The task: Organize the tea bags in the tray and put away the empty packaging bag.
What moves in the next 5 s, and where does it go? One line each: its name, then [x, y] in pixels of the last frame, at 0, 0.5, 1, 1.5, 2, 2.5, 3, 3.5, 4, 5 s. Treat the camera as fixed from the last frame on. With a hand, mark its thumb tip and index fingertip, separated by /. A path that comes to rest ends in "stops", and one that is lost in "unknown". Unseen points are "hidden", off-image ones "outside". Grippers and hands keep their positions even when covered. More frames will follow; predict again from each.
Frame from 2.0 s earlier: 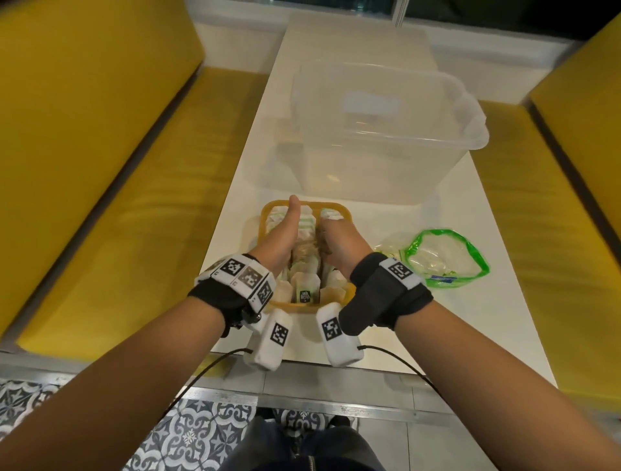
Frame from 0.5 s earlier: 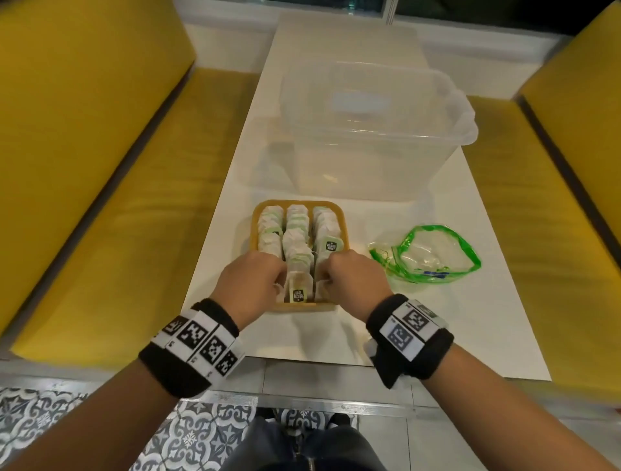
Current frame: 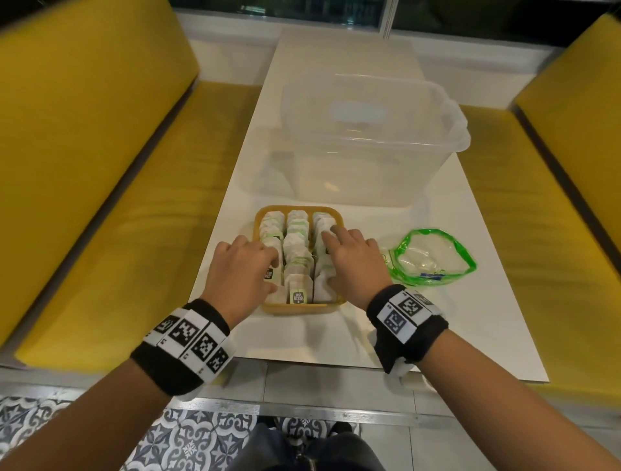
white tea bag with green tag: [328, 250] [328, 250] [328, 250] [328, 250] [328, 250] [328, 250] [328, 250] [328, 250] [339, 227] hidden
left hand: [282, 283]/[278, 264] [272, 264]/[267, 249] [263, 275]/[271, 276] [325, 273]/[322, 266] [332, 280]/[330, 283] [325, 280]/[314, 251] [334, 277]/[311, 240] [331, 232]/[332, 244] [312, 208]/[341, 232] [277, 202]/[298, 226]
right hand: [335, 276]/[326, 240] [352, 239]/[343, 224] [338, 245]/[328, 244] [351, 259]/[345, 263] [345, 265]/[339, 262] [331, 281]/[334, 260] [339, 259]/[337, 245] [336, 246]/[332, 245] [347, 220]/[351, 223] [341, 272]/[339, 279]

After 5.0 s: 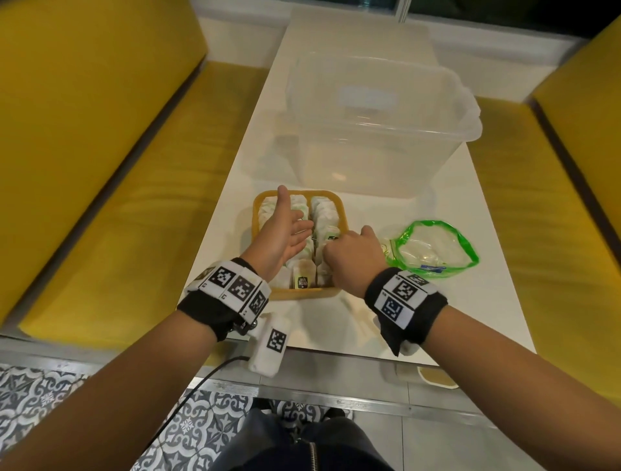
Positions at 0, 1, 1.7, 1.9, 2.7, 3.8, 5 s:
left hand: [278, 185]/[299, 212] [309, 203]/[316, 228] [332, 196]/[324, 213] [328, 192]/[329, 206] [298, 261]/[287, 249] [274, 258]/[273, 261] [295, 213]/[296, 220]
right hand: [340, 259]/[337, 267] [349, 258]/[355, 240] [350, 259]/[337, 256] [350, 259]/[335, 253] [318, 226]/[312, 225] [300, 246]/[295, 245] [321, 258]/[311, 262]

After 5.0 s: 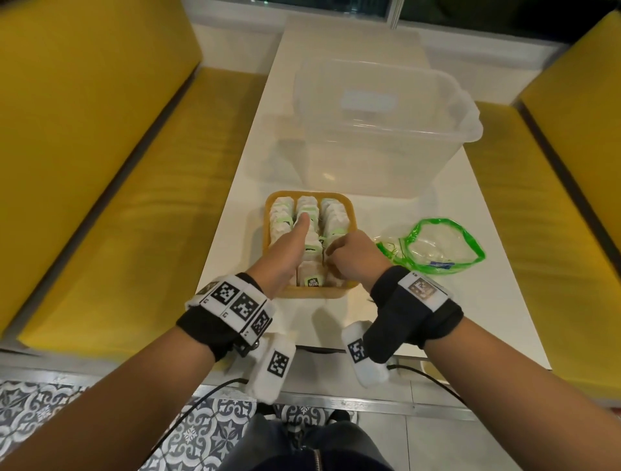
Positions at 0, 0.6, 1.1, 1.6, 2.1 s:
left hand: [308, 214]/[306, 221] [296, 183]/[311, 208] [279, 193]/[285, 197] [298, 314]/[304, 289] [292, 298]/[287, 286]
right hand: [333, 257]/[323, 262] [308, 223]/[303, 231] [343, 207]/[331, 214] [424, 271]/[432, 242] [432, 282]/[432, 273]

